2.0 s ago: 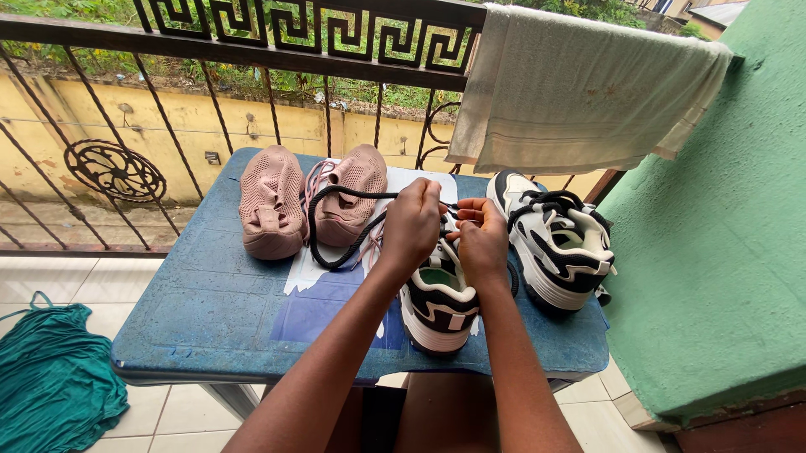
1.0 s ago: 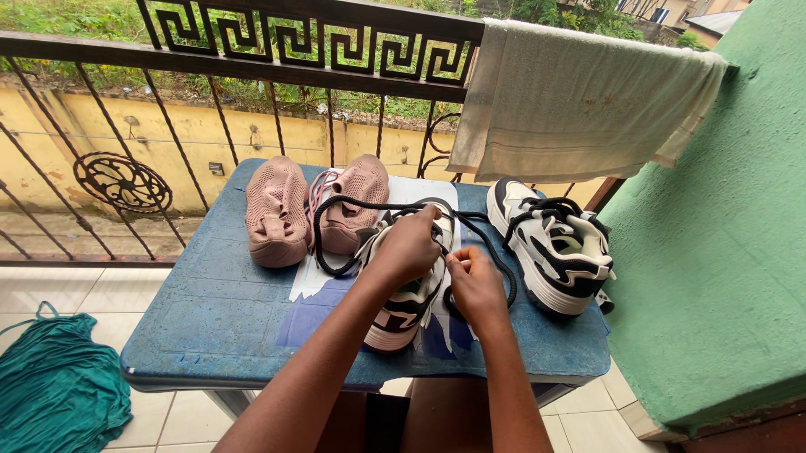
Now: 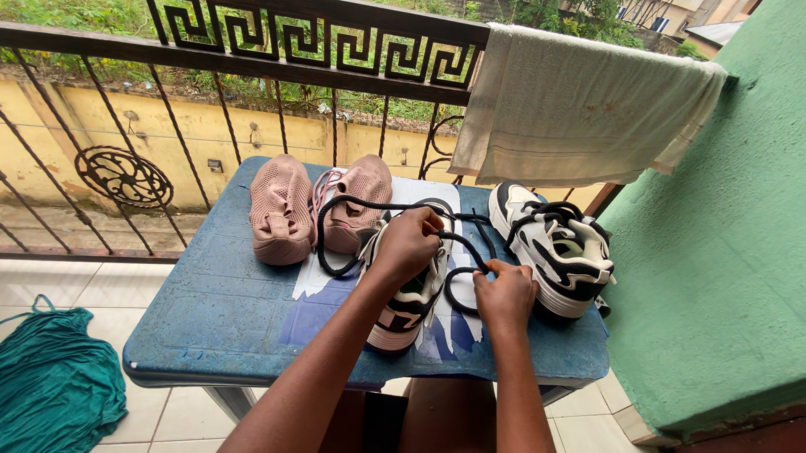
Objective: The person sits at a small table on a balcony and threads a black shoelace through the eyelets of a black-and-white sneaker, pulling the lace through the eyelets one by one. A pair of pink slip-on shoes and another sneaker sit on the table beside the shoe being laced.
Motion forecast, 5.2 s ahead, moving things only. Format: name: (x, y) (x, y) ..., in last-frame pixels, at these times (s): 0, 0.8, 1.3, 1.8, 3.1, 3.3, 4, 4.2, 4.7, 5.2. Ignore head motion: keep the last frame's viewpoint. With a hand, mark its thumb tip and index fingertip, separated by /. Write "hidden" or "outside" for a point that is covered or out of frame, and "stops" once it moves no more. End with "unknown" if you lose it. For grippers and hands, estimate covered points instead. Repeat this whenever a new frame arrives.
thick black shoelace: (438, 229) (438, 221) (361, 217) (377, 208) (385, 208) (385, 209) (387, 206) stops
left hand: (433, 238)/(438, 227) (436, 238)/(438, 223) (438, 235)/(430, 214) (434, 229)/(423, 231) (433, 231)/(427, 235) (439, 223)/(428, 234) (433, 239)/(436, 234) (432, 241)/(437, 238) (427, 246)/(430, 226) (422, 246)/(421, 217)
right hand: (478, 274)/(488, 266) (489, 221)/(488, 216) (380, 208)/(368, 211) (478, 198)/(466, 187) (459, 219)/(460, 224) (457, 218)/(454, 223) (449, 223)/(446, 227) (456, 222)/(452, 227) (455, 239)/(456, 249) (445, 235)/(442, 232)

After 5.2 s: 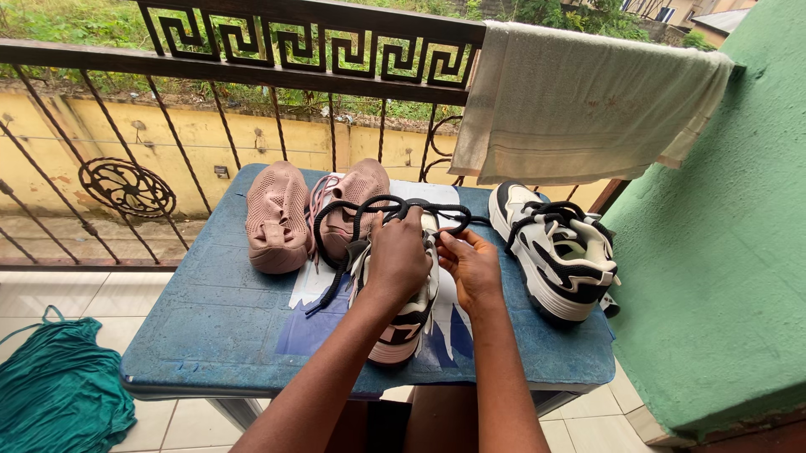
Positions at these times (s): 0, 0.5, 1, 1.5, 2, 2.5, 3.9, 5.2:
thick black shoelace: (390, 209) (394, 210) (395, 211) (396, 210) (399, 209) (398, 210) (409, 212) (407, 210)
left hand: (422, 247)/(420, 219) (427, 244)/(431, 238) (464, 254)/(439, 245) (438, 261)/(439, 243) stops
right hand: (446, 236)/(443, 233) (457, 226)/(452, 229) (449, 232)/(445, 229) (451, 226)/(448, 228) (471, 218)/(466, 224) (456, 225)/(449, 230) (479, 228)/(477, 229) (459, 232)/(455, 234)

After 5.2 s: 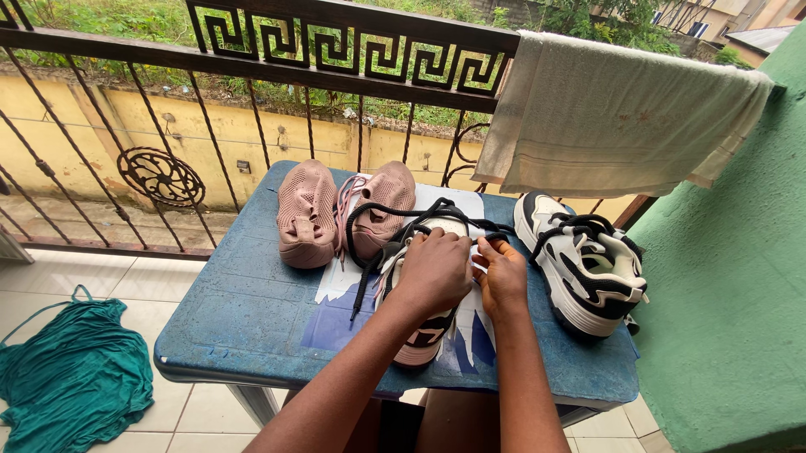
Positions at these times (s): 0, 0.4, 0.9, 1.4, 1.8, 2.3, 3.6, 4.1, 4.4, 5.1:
thick black shoelace: (431, 215) (431, 215) (431, 215) (432, 214) (433, 214) (440, 215) (446, 216) (448, 215) stops
right hand: (482, 240)/(478, 241) (489, 237)/(483, 240) (476, 237)/(471, 237) (487, 236)/(479, 239) (478, 242)/(470, 243) (512, 241)/(505, 249) (501, 240)/(498, 245) (474, 242)/(466, 239) (484, 239)/(478, 241) (473, 242)/(465, 244)

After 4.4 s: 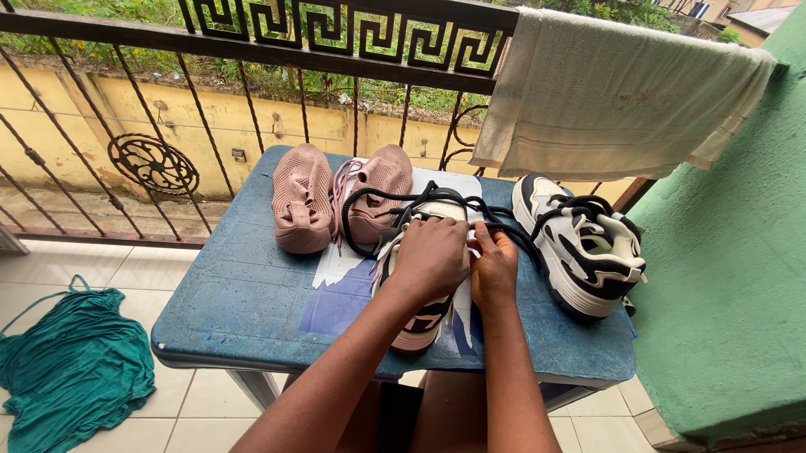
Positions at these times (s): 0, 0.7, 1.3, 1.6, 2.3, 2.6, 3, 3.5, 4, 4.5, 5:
thick black shoelace: (448, 200) (451, 201) (459, 204) (464, 205) (466, 207) (467, 208) (468, 209) (469, 209) (475, 212) stops
left hand: (463, 250)/(460, 239) (461, 249)/(459, 238) (462, 249)/(460, 242) (464, 250)/(461, 241) (463, 249)/(460, 240) (464, 249)/(459, 243) (463, 248)/(457, 240) (471, 242)/(458, 234) (437, 223)/(432, 213) (447, 228)/(450, 223) (444, 228)/(443, 227)
right hand: (482, 224)/(476, 226) (471, 227)/(463, 229) (480, 224)/(473, 230) (494, 224)/(487, 231) (474, 225)/(466, 230) (486, 223)/(479, 229) (500, 224)/(491, 231) (475, 227)/(471, 226) (470, 230)/(469, 233) stops

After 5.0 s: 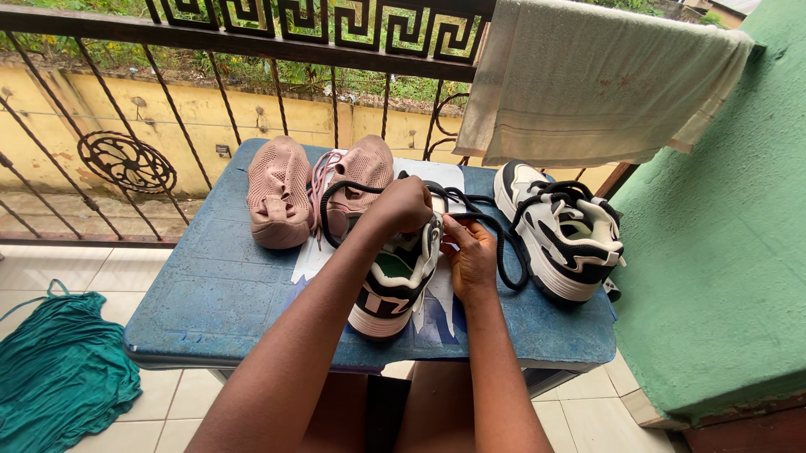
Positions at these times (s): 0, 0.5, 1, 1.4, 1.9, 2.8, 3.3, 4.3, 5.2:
left hand: (427, 217)/(427, 216) (432, 217)/(435, 216) (434, 221)/(436, 215) (436, 222)/(434, 218) (435, 221)/(437, 217) (433, 219)/(433, 218) (431, 219)/(433, 218) (419, 176)/(424, 177) (356, 180)/(355, 169)
right hand: (449, 221)/(448, 220) (453, 219)/(453, 215) (466, 214)/(461, 213) (474, 217)/(473, 217) (465, 222)/(467, 221) (456, 222)/(465, 217) (460, 220)/(469, 219) (488, 214)/(474, 214) (470, 217)/(461, 216)

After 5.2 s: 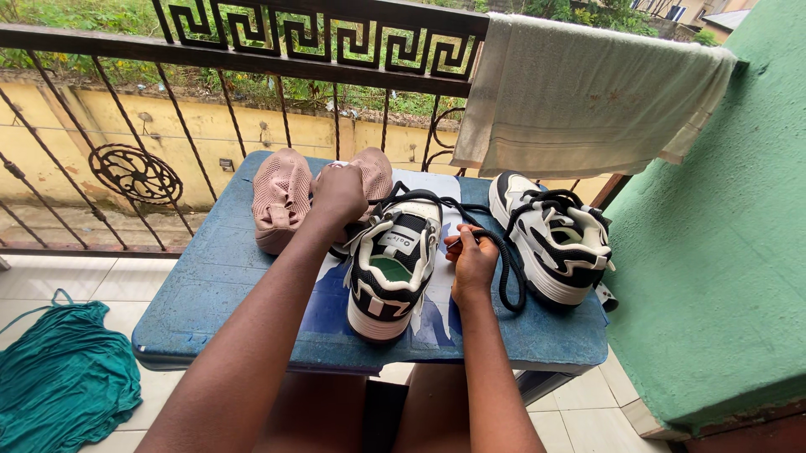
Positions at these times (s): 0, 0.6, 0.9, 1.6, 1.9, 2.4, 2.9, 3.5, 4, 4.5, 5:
thick black shoelace: (451, 206) (444, 196) (465, 214) (468, 215) (470, 207) (474, 231) (448, 226) (504, 194) (520, 184) (453, 203) (461, 268)
left hand: (356, 192)/(355, 182) (445, 54)/(451, 50) (448, 172)/(453, 166) (473, 175)/(478, 177) (476, 198)/(488, 185) (502, 212)/(501, 192) (432, 162)/(441, 174) (407, 172)/(412, 183) (510, 218)/(487, 142) (470, 181)/(471, 187) (393, 231)/(422, 185)
right hand: (467, 227)/(458, 227) (464, 227)/(452, 230) (461, 228)/(454, 235) (484, 228)/(489, 232) (531, 175)/(513, 192) (497, 179)/(498, 181) (442, 241)/(442, 229) (589, 176)/(587, 201) (559, 114)/(545, 128) (459, 220)/(449, 224) (455, 264)/(455, 272)

